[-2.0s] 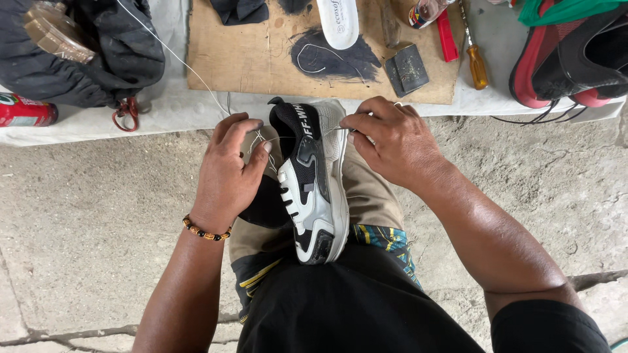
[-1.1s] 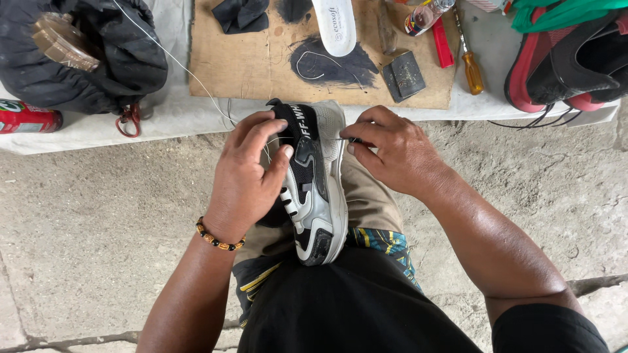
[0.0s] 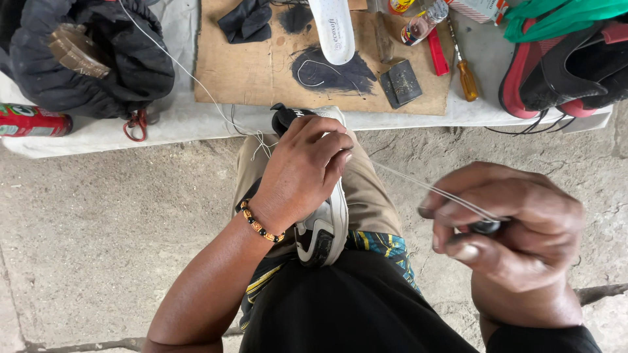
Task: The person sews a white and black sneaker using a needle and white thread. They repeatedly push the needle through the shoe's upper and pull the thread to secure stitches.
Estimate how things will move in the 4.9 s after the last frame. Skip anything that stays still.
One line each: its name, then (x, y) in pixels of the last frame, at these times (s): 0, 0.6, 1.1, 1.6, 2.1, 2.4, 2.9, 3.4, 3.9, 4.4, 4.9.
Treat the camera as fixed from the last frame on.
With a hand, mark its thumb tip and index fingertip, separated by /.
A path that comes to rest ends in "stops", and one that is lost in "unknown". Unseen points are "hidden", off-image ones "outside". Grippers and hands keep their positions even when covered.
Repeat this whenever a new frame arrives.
black and white sneaker: (327, 208) (321, 254) (321, 254) (323, 195) (316, 191) (316, 191) (316, 191) (312, 187) stops
sewing awl with red and black handle: (483, 226) (426, 183) (393, 157) (398, 155) (407, 157) (415, 158) (372, 153) (347, 149) (363, 165) (351, 145) (349, 148)
white thread: (417, 182) (225, 126) (391, 155) (363, 116) (400, 151) (363, 138) (224, 118) (255, 138) (278, 157) (320, 156) (282, 143)
left hand: (344, 152)/(347, 147) (387, 165)/(391, 143) (326, 132)/(338, 99) (340, 129)/(341, 123) (395, 157)/(402, 142) (323, 110)/(327, 91) (281, 125)/(276, 128) (303, 140)/(290, 165) (272, 153)/(261, 173) (284, 149)/(279, 142) (271, 142)/(254, 149)
right hand: (456, 250)/(450, 214) (364, 152)/(364, 138) (360, 162)/(361, 148) (368, 170)/(382, 109) (364, 168)/(385, 108) (383, 166)/(386, 150) (481, 138)/(509, 100) (336, 145)/(335, 137) (351, 139)/(341, 147) (338, 116)/(336, 125) (333, 122)/(334, 130)

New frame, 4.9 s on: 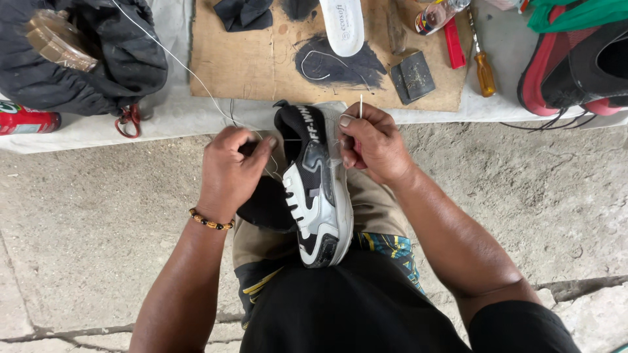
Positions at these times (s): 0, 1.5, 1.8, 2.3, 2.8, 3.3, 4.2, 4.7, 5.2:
black and white sneaker: (317, 184) (311, 197) (313, 198) stops
sewing awl with red and black handle: (358, 147) (341, 168) (344, 167) (342, 168) (335, 161) (333, 160) (329, 158) stops
white thread: (286, 140) (257, 148) (257, 148) (257, 148) (257, 148) (257, 148) (257, 148) (268, 167) (246, 137)
left hand: (274, 139)/(256, 147) (312, 176)/(304, 169) (311, 178)/(304, 169) (313, 177)/(306, 171) (309, 177)/(303, 174) (312, 177)/(308, 170) (315, 174)/(304, 167) (250, 174)/(248, 174) (295, 166)/(303, 157)
right hand: (342, 119)/(343, 127) (337, 172)/(331, 157) (341, 170)/(330, 156) (344, 167)/(329, 156) (340, 167)/(331, 159) (337, 170)/(340, 171) (331, 166)/(331, 153) (335, 168)/(331, 148) (326, 168)/(335, 154)

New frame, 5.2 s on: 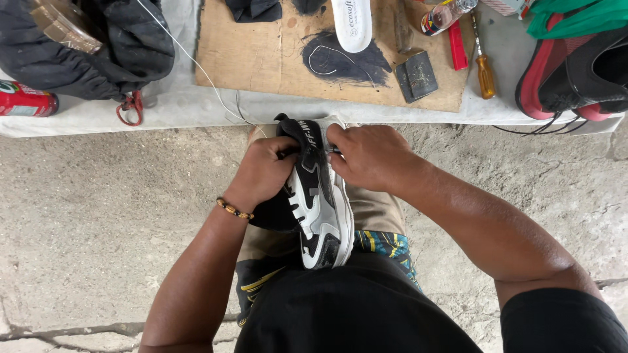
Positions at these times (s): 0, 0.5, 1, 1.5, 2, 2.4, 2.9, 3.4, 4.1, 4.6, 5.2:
black and white sneaker: (319, 192) (319, 192) (320, 191) (320, 191) (320, 191) (318, 190) (324, 196) (327, 204) (335, 219) (329, 209) (327, 203)
sewing awl with red and black handle: (334, 149) (351, 150) (354, 157) (358, 163) (349, 141) (349, 145) (351, 147) (382, 159) (369, 155) (441, 144) (413, 149)
white thread: (251, 125) (254, 126) (252, 126) (281, 145) (278, 147) (290, 147) (351, 168) (366, 152) (367, 125) (423, 151) (390, 133)
left hand: (300, 156)/(308, 147) (301, 155)/(308, 147) (305, 155)/(308, 143) (259, 144)/(261, 135) (249, 145)/(248, 134) (276, 142)/(278, 130) (308, 154)/(316, 136) (331, 159)/(337, 143) (376, 146)/(376, 132) (354, 144)/(356, 142) (330, 144)/(349, 121)
right hand: (333, 157)/(342, 145) (332, 157)/(362, 147) (335, 158)/(333, 160) (353, 150)/(345, 148) (351, 143)/(345, 135) (352, 147)/(346, 140) (355, 150)/(350, 140) (389, 165)/(369, 163) (349, 152)/(353, 155) (425, 156)/(406, 120) (380, 154)/(380, 143)

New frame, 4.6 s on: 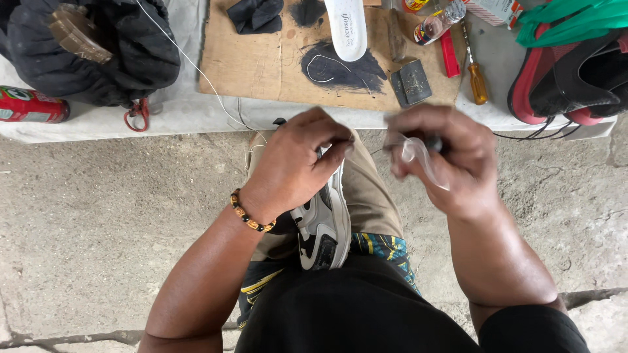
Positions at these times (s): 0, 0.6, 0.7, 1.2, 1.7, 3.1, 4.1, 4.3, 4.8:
black and white sneaker: (325, 208) (323, 202) (324, 207) (326, 206) (326, 206) (316, 196) stops
sewing awl with red and black handle: (428, 143) (404, 149) (412, 157) (364, 155) (493, 177) (347, 158) (359, 159) (378, 151) (374, 169)
white thread: (414, 153) (383, 136) (374, 144) (365, 134) (463, 129) (280, 160) (276, 157) (322, 99) (246, 125)
left hand: (349, 145)/(350, 144) (325, 146)/(343, 124) (342, 159)/(354, 139) (357, 139)/(358, 129) (348, 125)/(353, 120) (275, 156)/(262, 179) (259, 149)/(242, 143) (247, 144)/(223, 122) (293, 147)/(276, 138)
right hand: (412, 154)/(396, 122) (373, 155)/(373, 144) (377, 162)/(376, 151) (342, 158)/(349, 173) (491, 177)/(477, 173) (322, 162)/(341, 157) (328, 174)/(342, 152) (358, 153)/(366, 129) (360, 173)/(365, 159)

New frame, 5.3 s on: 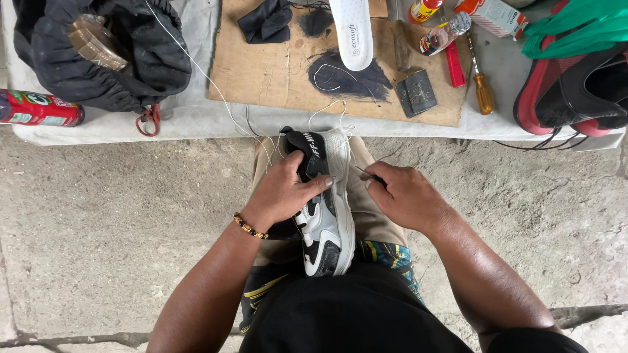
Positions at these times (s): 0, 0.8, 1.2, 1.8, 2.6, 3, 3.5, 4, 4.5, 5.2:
sewing awl with red and black handle: (375, 176) (354, 173) (354, 174) (346, 171) (337, 167) (346, 163) (341, 164) (338, 165) (360, 157) (360, 170)
white thread: (267, 147) (267, 147) (267, 147) (267, 147) (267, 147) (268, 137) (297, 161) (267, 140) (258, 135) (287, 153)
left hand: (330, 178)/(310, 174) (321, 182)/(312, 180) (319, 181)/(312, 179) (320, 179)/(315, 176) (322, 180)/(316, 176) (298, 169)/(297, 169) (269, 158)/(277, 160) (298, 172)/(312, 164) (304, 165)/(307, 157) (260, 149)/(250, 156)
right hand: (369, 181)/(363, 173) (350, 176)/(341, 160) (350, 177)/(339, 162) (350, 172)/(342, 170) (340, 170)/(337, 163) (343, 167)/(345, 158) (339, 169)/(348, 162) (336, 170)/(345, 161) (334, 173)/(360, 161) (351, 171)/(348, 169)

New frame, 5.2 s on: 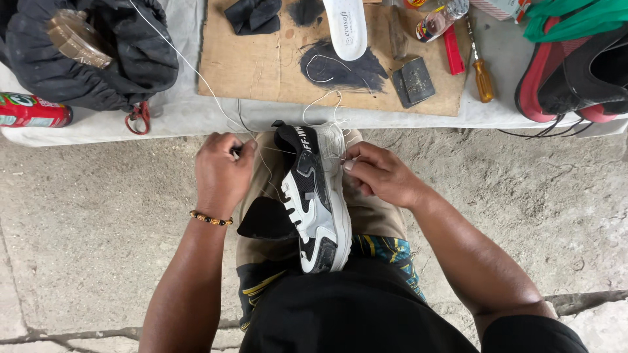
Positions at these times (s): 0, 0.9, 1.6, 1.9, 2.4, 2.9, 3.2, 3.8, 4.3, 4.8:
black and white sneaker: (315, 198) (314, 199) (314, 199) (315, 199) (315, 200) (321, 203) (324, 211) (325, 212) (323, 227) (323, 227)
sewing awl with red and black handle: (355, 165) (342, 150) (349, 156) (350, 156) (348, 159) (396, 173) (429, 208) (508, 201) (391, 177) (370, 169)
white thread: (279, 150) (327, 151) (334, 158) (333, 157) (333, 161) (370, 166) (400, 187) (431, 166) (368, 138) (372, 129)
left hand: (252, 146)/(242, 154) (288, 152)/(286, 150) (290, 154)/(290, 152) (291, 154)/(290, 152) (294, 154)/(293, 151) (317, 159)/(315, 145) (342, 161)/(345, 158) (344, 160)/(341, 153) (357, 143)/(360, 140) (352, 136)/(356, 128)
right hand: (346, 166)/(343, 164) (345, 156)/(339, 145) (351, 159)/(346, 150) (351, 158)/(344, 149) (349, 162)/(343, 154) (394, 189)/(368, 175) (425, 235)/(394, 201) (509, 222)/(491, 186) (369, 183)/(381, 121) (351, 170)/(348, 156)

